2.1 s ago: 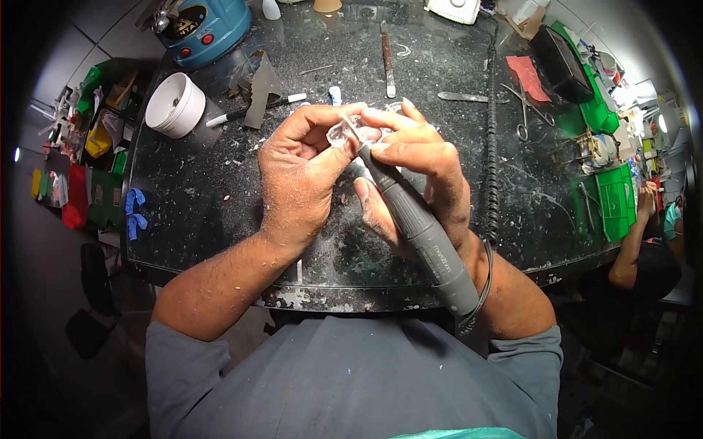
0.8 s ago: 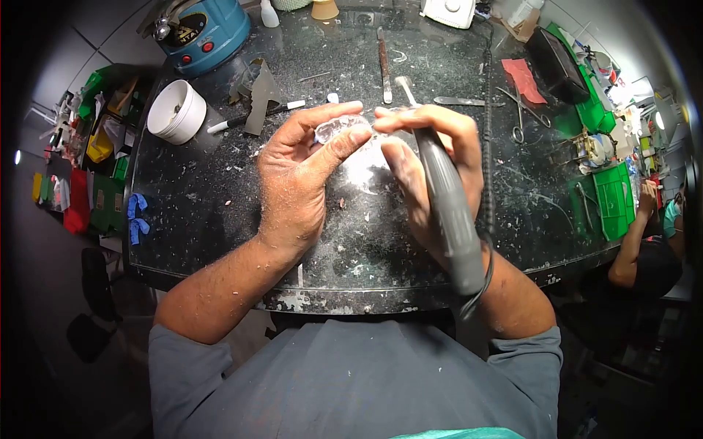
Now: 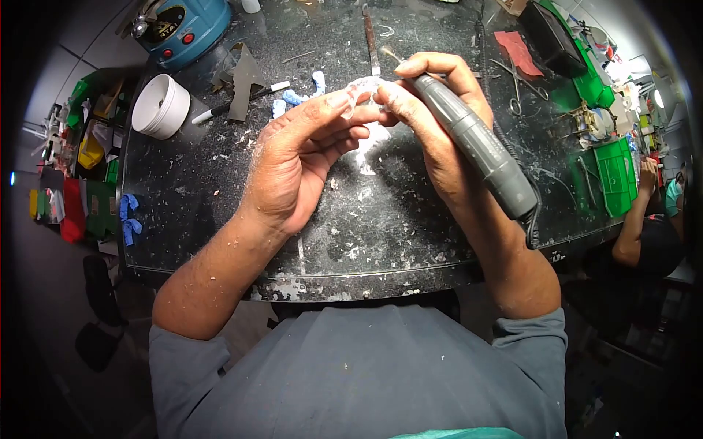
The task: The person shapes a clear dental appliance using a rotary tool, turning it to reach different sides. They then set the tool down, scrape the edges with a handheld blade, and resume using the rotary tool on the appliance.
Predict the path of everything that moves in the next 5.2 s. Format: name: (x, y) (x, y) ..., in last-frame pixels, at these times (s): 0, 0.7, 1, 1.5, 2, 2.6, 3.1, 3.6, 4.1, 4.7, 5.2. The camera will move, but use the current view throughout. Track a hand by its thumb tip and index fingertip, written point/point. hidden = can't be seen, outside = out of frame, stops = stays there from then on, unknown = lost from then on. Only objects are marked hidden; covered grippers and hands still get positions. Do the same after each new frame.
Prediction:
clear dental appliance: (365, 92) (351, 106) (357, 99) (351, 91) (358, 89) stops
gray rotary tool: (475, 143) (470, 135) (476, 129) (461, 154) (451, 162) (454, 167) stops
left hand: (328, 92)/(360, 90) (319, 93)/(350, 99) (324, 95)/(359, 97) (314, 88)/(355, 87) (321, 97)/(349, 88) (320, 95)/(349, 87) (317, 94)/(346, 85) (316, 95)/(347, 86) (321, 96)/(347, 82) (326, 94)/(347, 76) (330, 98)/(348, 73)
right hand: (389, 90)/(403, 66) (381, 100)/(386, 77) (388, 95)/(391, 69) (388, 115)/(406, 74) (372, 127)/(391, 83) (377, 132)/(396, 89) (369, 144)/(386, 95) (368, 136)/(384, 91) (370, 138)/(379, 98) (374, 136)/(380, 100) (373, 142)/(383, 101)

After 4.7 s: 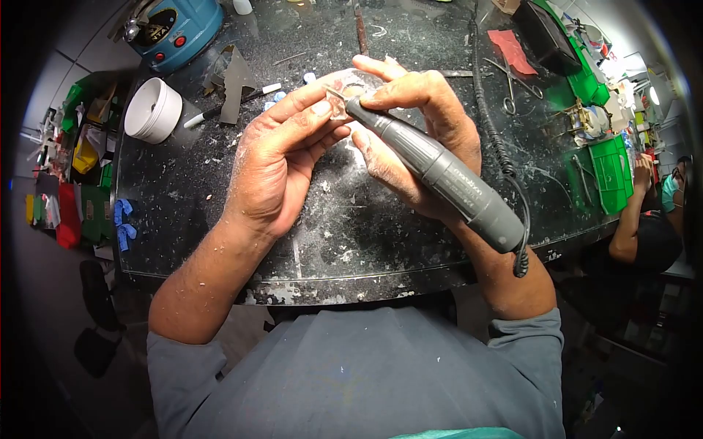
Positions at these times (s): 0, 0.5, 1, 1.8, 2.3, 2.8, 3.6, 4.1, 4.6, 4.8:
right hand: (365, 138)/(371, 102) (364, 145)/(374, 103) (369, 138)/(377, 99) (370, 138)/(384, 93) (365, 149)/(388, 92) (362, 165)/(381, 101) (361, 167)/(386, 98) (365, 147)/(381, 98) (368, 140)/(380, 99) (368, 141)/(380, 99)

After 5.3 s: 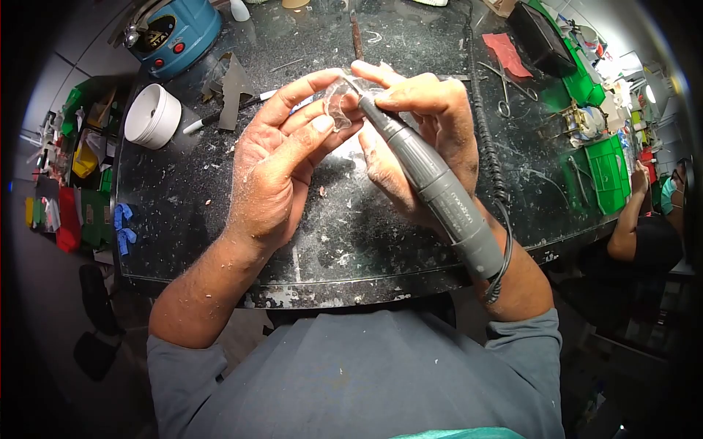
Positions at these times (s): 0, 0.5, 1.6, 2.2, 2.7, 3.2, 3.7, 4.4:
clear dental appliance: (342, 95) (343, 106) (340, 104) (335, 103) (333, 106) (329, 111) (325, 107) (328, 112)
gray rotary tool: (435, 184) (425, 192) (423, 191) (423, 193) (418, 192) stops
left hand: (325, 115)/(332, 74) (320, 109)/(340, 79) (321, 110)/(341, 78) (317, 107)/(338, 77) (324, 110)/(343, 85) (321, 108)/(340, 86) (325, 112)/(332, 83) (320, 110)/(333, 92)
right hand: (367, 142)/(388, 96) (350, 161)/(365, 116) (353, 149)/(370, 107) (354, 152)/(374, 110) (345, 153)/(361, 116) (350, 157)/(358, 123) (346, 161)/(360, 122) (351, 157)/(366, 117)

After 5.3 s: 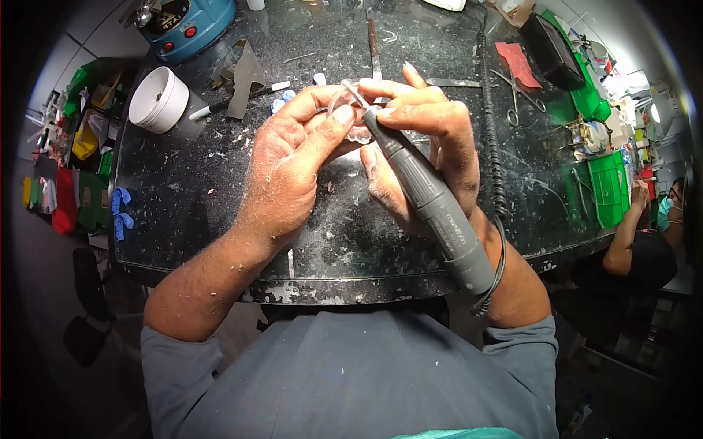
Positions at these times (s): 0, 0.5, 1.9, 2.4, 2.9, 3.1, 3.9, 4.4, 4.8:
clear dental appliance: (348, 110) (345, 113) (350, 107) (352, 101) (361, 95) (365, 97) (373, 82) (374, 83) (367, 90)
gray rotary tool: (432, 200) (430, 204) (442, 206) (455, 194) (429, 197) (447, 200) (459, 218) (466, 223) (464, 220)
left hand: (343, 110)/(361, 92) (344, 108)/(362, 98) (346, 110)/(367, 86) (350, 102)/(362, 85) (347, 104)/(360, 93) (349, 111)/(352, 89) (346, 116)/(350, 92) (344, 117)/(346, 92) (352, 124)/(348, 99)
right hand: (370, 149)/(387, 113) (364, 154)/(383, 119) (367, 157)/(396, 122) (367, 164)/(418, 95) (378, 126)/(388, 110) (387, 135)/(398, 81) (371, 167)/(410, 127) (384, 168)/(416, 129) (380, 164)/(409, 128)

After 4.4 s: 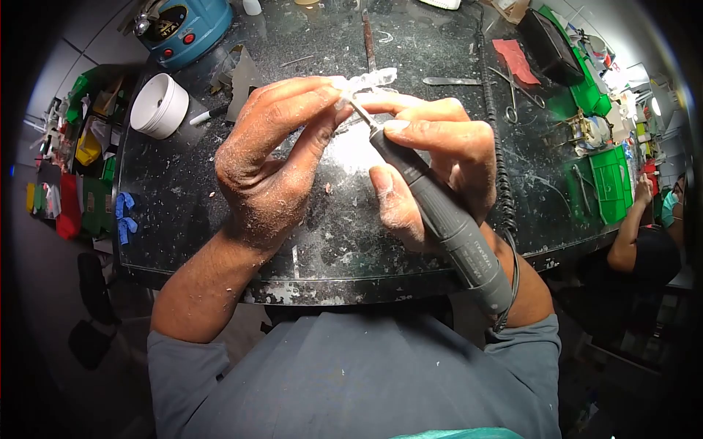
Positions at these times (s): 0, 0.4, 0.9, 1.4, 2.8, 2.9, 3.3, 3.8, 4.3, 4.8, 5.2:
clear dental appliance: (365, 83) (358, 91) (357, 83) (348, 84) (349, 85) (348, 81) (338, 82) (327, 71) (353, 99) (368, 105) (356, 91)
gray rotary tool: (445, 217) (443, 215) (437, 208) (434, 202) (463, 188) (451, 199) (425, 212) (435, 66) (395, 117) stops
metal scalpel: (456, 81) (456, 81) (456, 81) (456, 81) (456, 81) (456, 81) (456, 81) (456, 81) (456, 81) (459, 104) (501, 110)
left hand: (337, 119)/(337, 94) (344, 125)/(339, 101) (345, 118)/(336, 96) (339, 116)/(323, 97) (339, 119)/(328, 104) (339, 119)/(327, 101) (339, 124)/(326, 107) (312, 99)/(311, 80) (332, 113)/(325, 94) (337, 129)/(330, 113) (343, 121)/(331, 108)
right hand: (376, 167)/(404, 127) (372, 164)/(398, 126) (373, 154)/(395, 114) (366, 151)/(386, 112) (386, 161)/(390, 120) (382, 154)/(389, 113) (354, 170)/(370, 129) (416, 91)/(427, 112) (474, 75)/(480, 66) (467, 84)/(464, 79) (533, 55)/(507, 52)

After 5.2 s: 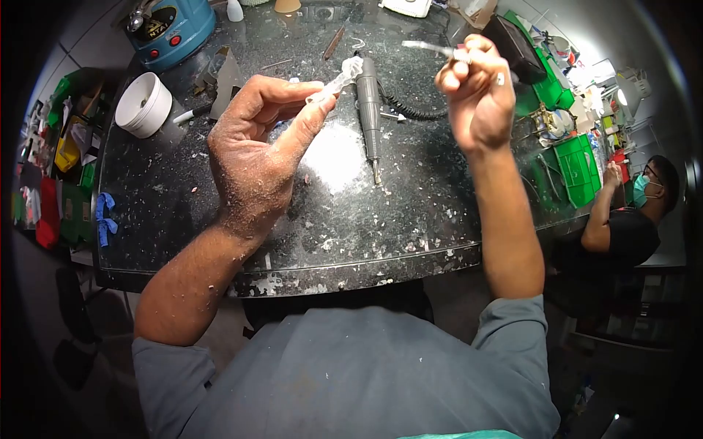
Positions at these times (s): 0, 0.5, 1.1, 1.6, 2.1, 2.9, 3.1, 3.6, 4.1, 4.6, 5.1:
clear dental appliance: (338, 81) (346, 84) (359, 92) (360, 93) (360, 96) (357, 93) (358, 94) (357, 97) (358, 98) (346, 87) (362, 117)
metal scalpel: (450, 53) (405, 128) (400, 147) (401, 154) (401, 165) (403, 157) (403, 158) (401, 166) (402, 157) (427, 129) (430, 126)
left hand: (326, 107)/(316, 96) (313, 117)/(307, 101) (314, 125)/(314, 104) (319, 125)/(320, 106) (320, 127)/(321, 106) (317, 128)/(325, 106) (316, 128)/(321, 108) (318, 132)/(325, 111) (318, 130)/(323, 110) (309, 117)/(314, 94) (342, 131)/(351, 94)
right hand: (491, 50)/(468, 49) (375, 141)/(403, 108) (369, 153)/(380, 133) (362, 158)/(376, 137) (365, 153)/(372, 147) (362, 146)/(377, 137) (365, 142)/(374, 139) (366, 152)/(372, 143) (366, 133)/(379, 134) (420, 171)/(407, 118) (377, 123)/(382, 103)

